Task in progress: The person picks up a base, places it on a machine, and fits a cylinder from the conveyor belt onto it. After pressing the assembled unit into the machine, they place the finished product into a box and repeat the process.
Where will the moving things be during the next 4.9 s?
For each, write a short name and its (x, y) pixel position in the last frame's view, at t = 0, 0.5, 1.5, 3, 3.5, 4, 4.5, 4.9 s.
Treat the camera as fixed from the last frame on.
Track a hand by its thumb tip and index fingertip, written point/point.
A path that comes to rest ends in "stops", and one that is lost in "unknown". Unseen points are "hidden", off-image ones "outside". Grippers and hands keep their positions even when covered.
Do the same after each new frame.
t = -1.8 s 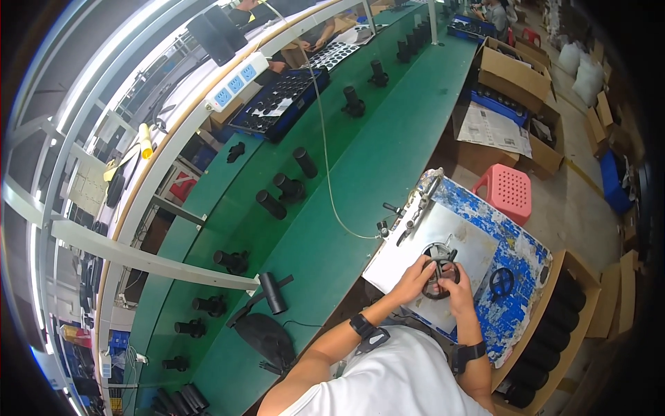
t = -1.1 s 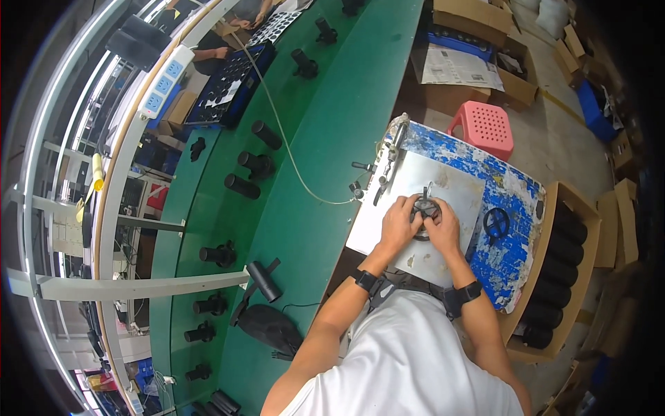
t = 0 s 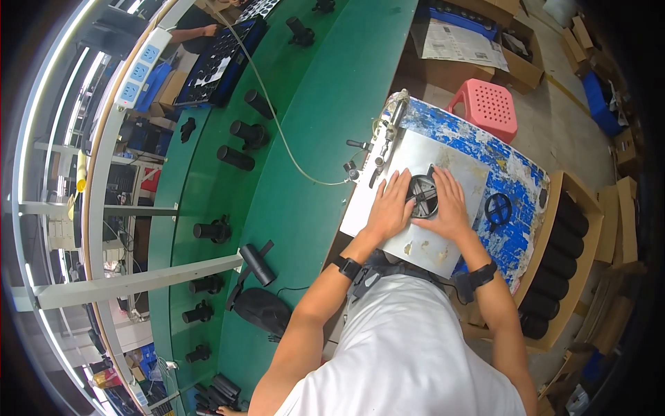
black cylinder: (260, 104) (260, 104) (260, 104) (274, 90) (247, 168) (391, 203) (427, 206) (430, 191)
left hand: (410, 203)/(406, 173) (360, 130)/(357, 134) (421, 215)/(422, 203) (279, 87)/(276, 77) (226, 157)/(230, 141) (374, 233)/(374, 194) (384, 205)/(400, 219) (381, 220)/(388, 218)
right hand: (416, 220)/(434, 175) (420, 211)/(445, 174) (435, 196)/(451, 193) (465, 205)/(463, 209) (424, 182)/(423, 176) (407, 210)/(411, 176) (453, 219)/(473, 189) (430, 192)/(448, 173)

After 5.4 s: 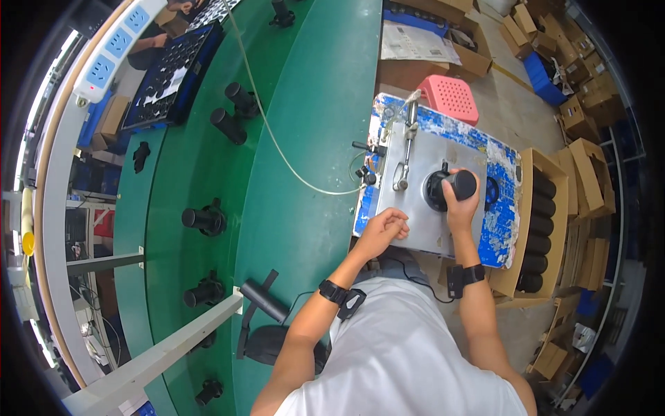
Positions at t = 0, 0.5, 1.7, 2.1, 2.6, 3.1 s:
left hand: (401, 221)/(406, 219) (401, 224)/(406, 221) (375, 187)/(381, 183) (378, 176)/(382, 173) (360, 145)/(357, 138) (359, 153)/(355, 156)

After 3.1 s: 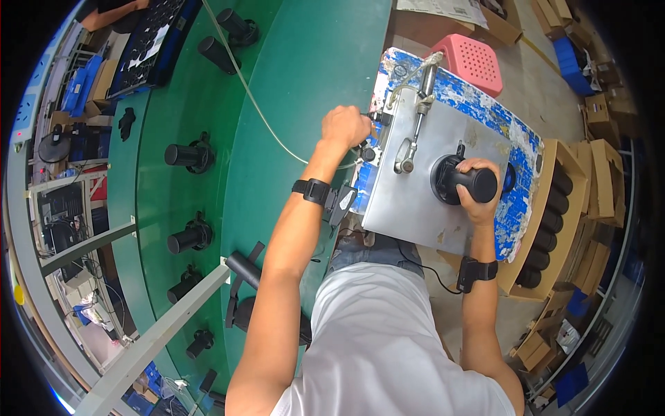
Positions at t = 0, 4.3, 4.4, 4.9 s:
black cylinder: (471, 183) hidden hidden (186, 369)
black ring base with cross ribs: (509, 178) (517, 234) (504, 249) (470, 254)
right hand: (459, 186)/(476, 166) (524, 223)/(531, 211) (518, 224)/(522, 209) (481, 226)/(479, 190)

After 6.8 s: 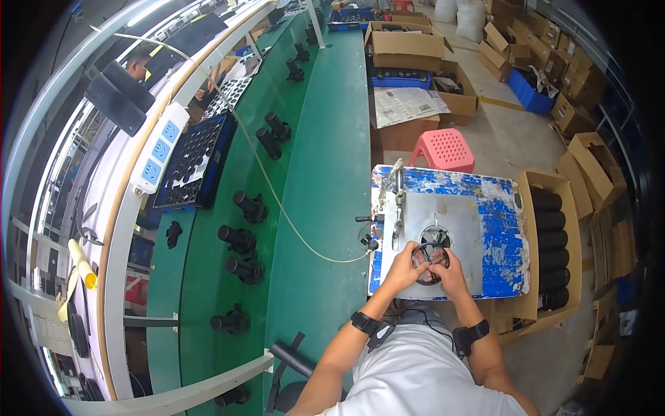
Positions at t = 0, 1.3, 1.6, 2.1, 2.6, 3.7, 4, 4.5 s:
black ring base with cross ribs: (429, 263) (439, 240) (438, 240) (433, 243) (440, 251) (437, 238) stops
left hand: (427, 265)/(419, 251) (431, 244)/(429, 221) (429, 246)/(423, 224) (426, 246)/(423, 222) (434, 255)/(435, 230) (430, 238)/(428, 220) (427, 238)/(431, 221) (400, 244)/(395, 232)
right hand: (431, 267)/(434, 257) (445, 243)/(447, 223) (448, 233)/(443, 220) (444, 240)/(438, 224) (441, 252)/(443, 230) (444, 241)/(443, 222) (434, 256)/(447, 224) (433, 258)/(449, 221)

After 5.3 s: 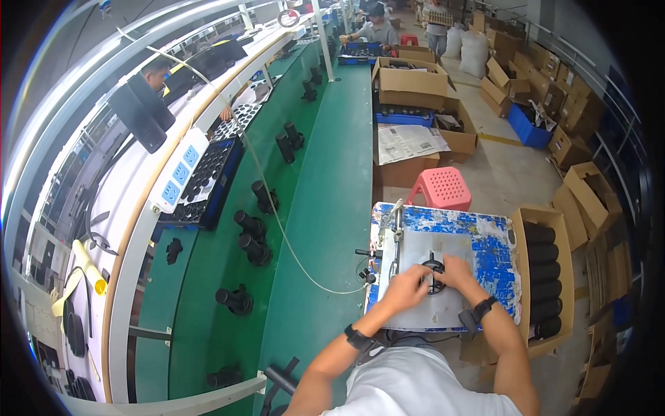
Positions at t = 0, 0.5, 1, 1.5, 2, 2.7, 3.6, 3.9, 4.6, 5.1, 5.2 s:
black cylinder: (283, 380) (283, 380) (283, 380) (283, 380) (283, 380) (283, 380) (283, 380) (283, 380) (290, 374) (406, 314) (431, 317)
left hand: (422, 280)/(421, 268) (431, 299)/(428, 288) (438, 299)/(432, 291) (444, 297)/(440, 291) (258, 229)/(262, 230) (272, 251)/(275, 251) (368, 342)/(367, 341) (346, 381)/(345, 380) (299, 371)/(285, 372) (381, 328)/(396, 317) (398, 324)/(411, 317)
right hand: (434, 275)/(444, 264) (439, 276)/(446, 269) (439, 275)/(454, 271) (446, 274)/(463, 270) (448, 278)/(462, 280) (450, 277)/(459, 284) (463, 324)/(465, 327) (453, 338)/(453, 339) (429, 345)/(428, 345) (434, 307)/(417, 281) (453, 322)/(445, 288)

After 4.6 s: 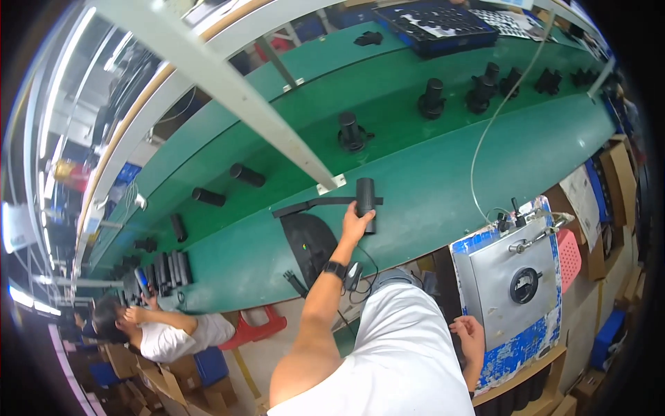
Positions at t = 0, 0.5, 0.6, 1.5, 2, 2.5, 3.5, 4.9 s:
black ring base with cross ribs: (354, 138) (354, 138) (354, 138) (354, 138) (354, 138) (354, 138) (354, 138) (493, 257)
black ring base with cross ribs: (525, 285) (525, 285) (525, 285) (525, 285) (525, 285) (525, 285) (525, 285) (511, 236)
black cylinder: (366, 205) (517, 280) (521, 306) (540, 289) (539, 290) (537, 292) (540, 288) (538, 240)
small black valve lever: (515, 206) (515, 206) (515, 206) (515, 206) (515, 206) (515, 206) (511, 213) (528, 195)
left hand: (373, 211)/(361, 199) (489, 265)/(496, 274) (495, 279)/(498, 288) (478, 278)/(478, 285) (488, 286)/(489, 290) (492, 286)/(492, 291) (513, 211)/(507, 207) (489, 264)/(512, 224)
right hand: (461, 321)/(459, 321) (533, 303)/(537, 274) (523, 331)/(540, 304) (529, 291)/(544, 287) (536, 286)/(546, 287) (534, 288)/(541, 288) (541, 292)/(545, 288) (587, 259)/(569, 226)

